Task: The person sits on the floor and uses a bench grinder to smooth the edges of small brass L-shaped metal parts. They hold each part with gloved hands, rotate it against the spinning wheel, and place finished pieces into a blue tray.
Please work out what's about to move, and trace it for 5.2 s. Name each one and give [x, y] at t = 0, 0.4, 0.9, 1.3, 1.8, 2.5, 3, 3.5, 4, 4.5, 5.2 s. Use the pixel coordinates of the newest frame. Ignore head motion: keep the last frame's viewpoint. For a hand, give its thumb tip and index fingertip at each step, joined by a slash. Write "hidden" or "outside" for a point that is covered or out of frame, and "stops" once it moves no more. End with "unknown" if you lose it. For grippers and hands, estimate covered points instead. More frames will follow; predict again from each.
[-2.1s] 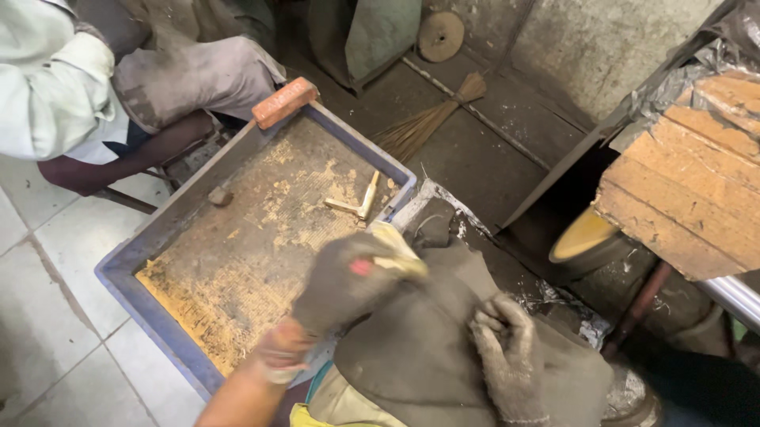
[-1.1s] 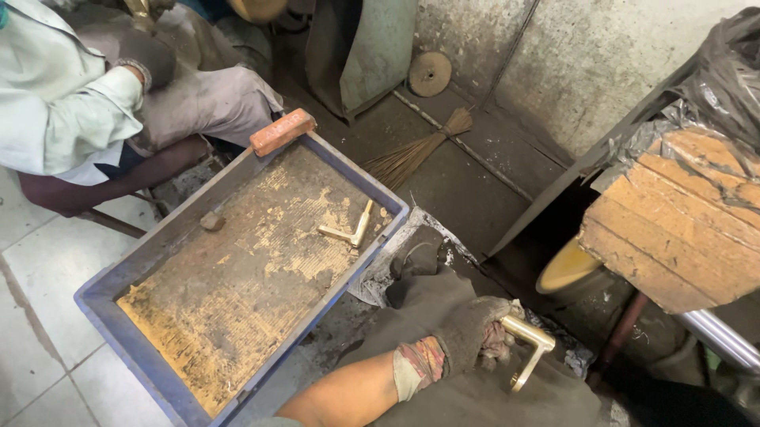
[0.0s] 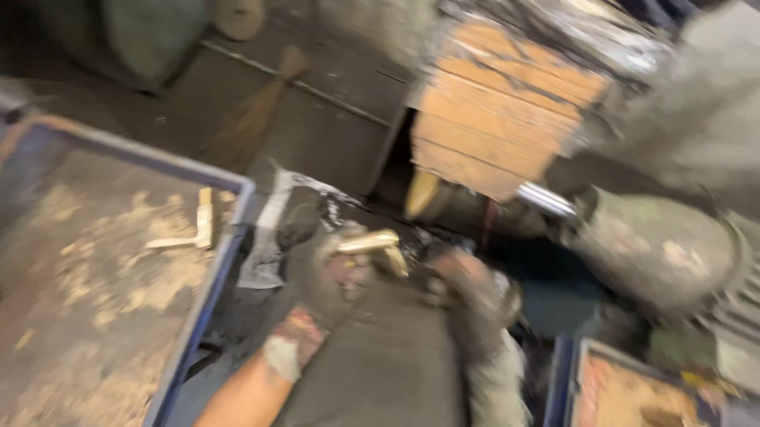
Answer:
brass L-shaped handle: [378, 242] [383, 247] [402, 254] [408, 261] [436, 280] [447, 276] [411, 230] [407, 227] [405, 228] [406, 231] [395, 225]
small reddish-brown polishing compound block: [454, 262] [416, 243] [577, 309] [611, 421] outside stops
left hand: [336, 240]/[356, 234] [344, 244]/[366, 239] [362, 246]/[385, 243] [369, 250]/[387, 249] [382, 265]/[411, 274] [429, 251]/[444, 254] [395, 215]/[400, 227] [401, 214]/[401, 228] [398, 214]/[400, 223] [390, 218]/[401, 223] [385, 209]/[393, 217]
right hand: [455, 269]/[445, 268] [426, 241]/[414, 239] [555, 309]/[565, 306] [600, 407]/[639, 420] [453, 326]/[472, 300] [482, 294]/[456, 304] [455, 251]/[442, 260] [446, 241]/[423, 252] [445, 239]/[433, 244] [448, 243]/[437, 252] [434, 237]/[422, 242]

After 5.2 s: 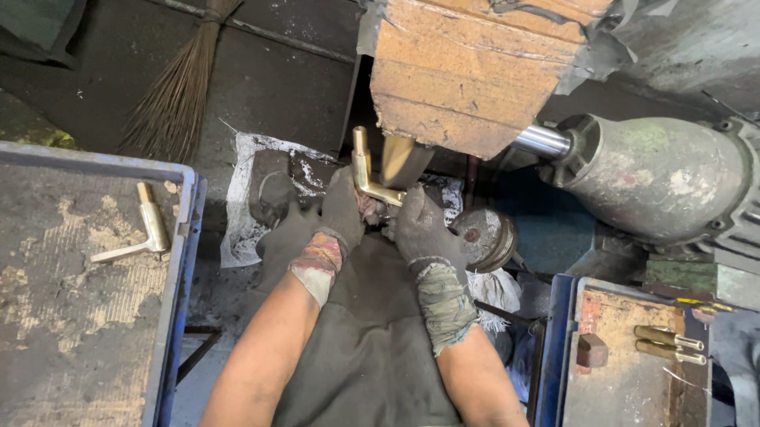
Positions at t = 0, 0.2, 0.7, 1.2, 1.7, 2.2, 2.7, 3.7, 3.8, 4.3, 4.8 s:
brass L-shaped handle: [366, 184] [373, 189] [373, 184] [372, 182] [383, 195] [383, 188] [375, 189] [367, 185] [368, 185] [372, 188] [399, 215]
left hand: [352, 167]/[363, 173] [357, 171]/[368, 174] [356, 167]/[367, 172] [357, 169]/[371, 179] [370, 187]/[374, 173] [397, 195]/[389, 175] [387, 183]/[384, 172] [382, 178]/[379, 179] [383, 177]/[380, 178] [378, 169]/[382, 174] [409, 226]/[396, 195]
right hand: [411, 193]/[399, 199] [418, 203]/[419, 202] [417, 197]/[428, 188] [418, 199]/[408, 209] [434, 208]/[431, 188] [421, 186]/[394, 202] [414, 185]/[388, 204] [409, 179]/[382, 196] [408, 181]/[384, 196] [418, 182]/[401, 195] [434, 226]/[425, 218]

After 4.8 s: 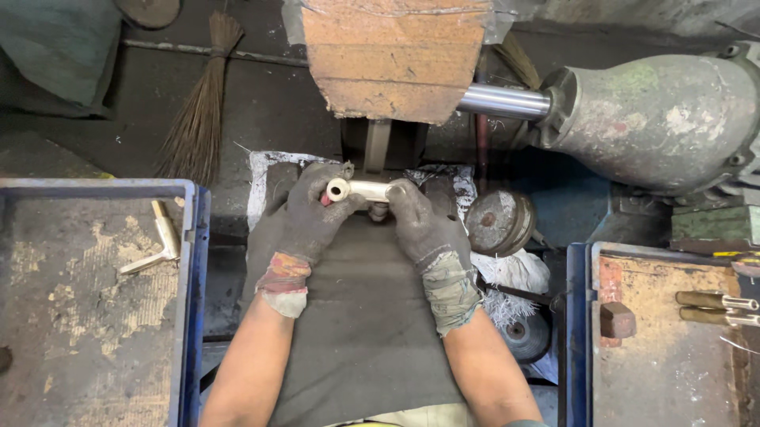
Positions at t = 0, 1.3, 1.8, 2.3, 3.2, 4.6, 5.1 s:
brass L-shaped handle: [356, 190] [332, 177] [328, 175] [329, 184] [394, 239] [398, 184] [407, 186]
left hand: [363, 197]/[347, 169] [347, 171]/[335, 168] [350, 168]/[336, 180] [350, 183]/[335, 185] [366, 261]/[356, 228] [366, 184]/[380, 188] [375, 183]/[384, 191]
right hand: [394, 197]/[389, 192] [361, 191]/[357, 187] [345, 191]/[340, 194] [354, 189]/[351, 184] [369, 250]/[383, 208] [400, 197]/[398, 186] [405, 192]/[397, 176]

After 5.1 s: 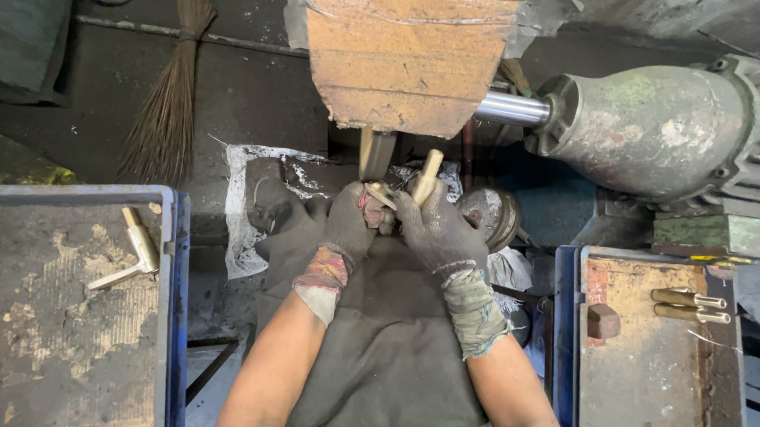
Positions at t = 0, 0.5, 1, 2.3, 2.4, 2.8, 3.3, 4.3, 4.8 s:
brass L-shaped handle: [413, 196] [417, 197] [386, 217] [383, 193] [381, 203] [400, 195] [390, 186] [395, 187] [397, 187]
left hand: [378, 191]/[387, 200] [367, 186]/[385, 200] [356, 179]/[372, 204] [330, 173]/[357, 186] [328, 178]/[358, 195] [347, 173]/[362, 187] [336, 168]/[352, 183] stops
right hand: [412, 204]/[404, 187] [413, 179]/[410, 195] [395, 231]/[402, 213] [380, 211]/[384, 190] [384, 215]/[393, 196] [398, 204]/[409, 177] [391, 183]/[396, 165] [399, 183]/[399, 173] [404, 182]/[412, 168]

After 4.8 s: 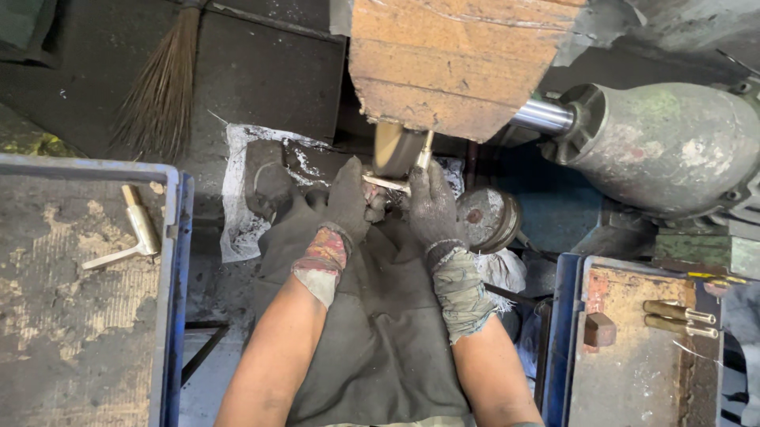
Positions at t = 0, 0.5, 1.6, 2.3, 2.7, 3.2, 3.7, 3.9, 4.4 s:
brass L-shaped handle: [411, 181] [410, 185] [419, 204] [403, 218] [373, 190] [394, 192] [406, 205] [411, 202] [412, 202]
small reddish-brown polishing compound block: [600, 330] [600, 330] hidden [576, 278] [403, 209] [459, 200] [599, 310] stops
left hand: [353, 158]/[370, 173] [354, 160]/[371, 175] [370, 190]/[369, 189] [363, 199]/[360, 187] [358, 167]/[352, 176] [358, 169]/[351, 174] [367, 183]/[364, 183] [367, 183]/[369, 185] [373, 185]/[374, 186]
right hand: [420, 177]/[428, 163] [411, 193]/[419, 169] [602, 271]/[648, 258] [591, 290]/[599, 243] [406, 227]/[414, 197] [473, 206]/[460, 194] [578, 303]/[621, 305] [574, 288]/[619, 290] [434, 240]/[476, 193]

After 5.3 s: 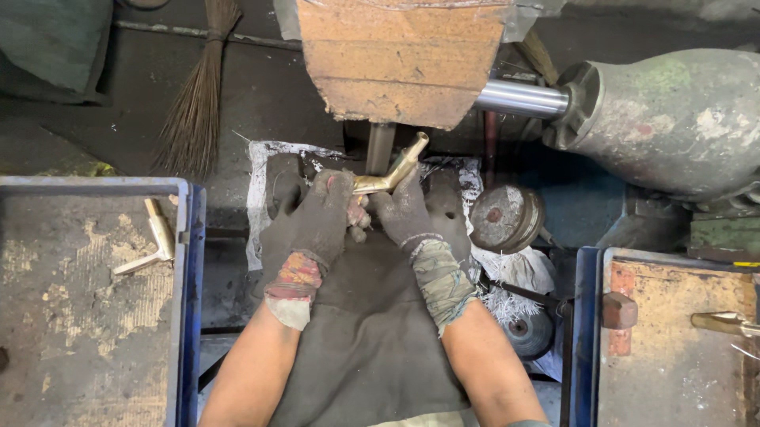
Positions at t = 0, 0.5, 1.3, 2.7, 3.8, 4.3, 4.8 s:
left hand: [345, 174]/[357, 181] [350, 171]/[363, 176] [342, 169]/[353, 173] [356, 166]/[368, 179] [332, 172]/[349, 180] [350, 167]/[371, 188] [341, 157]/[356, 187]
right hand: [379, 192]/[402, 153] [376, 193]/[411, 160] [376, 193]/[403, 150] [382, 181]/[401, 148] [373, 192]/[405, 155] [395, 191]/[420, 148] [382, 189]/[406, 151]

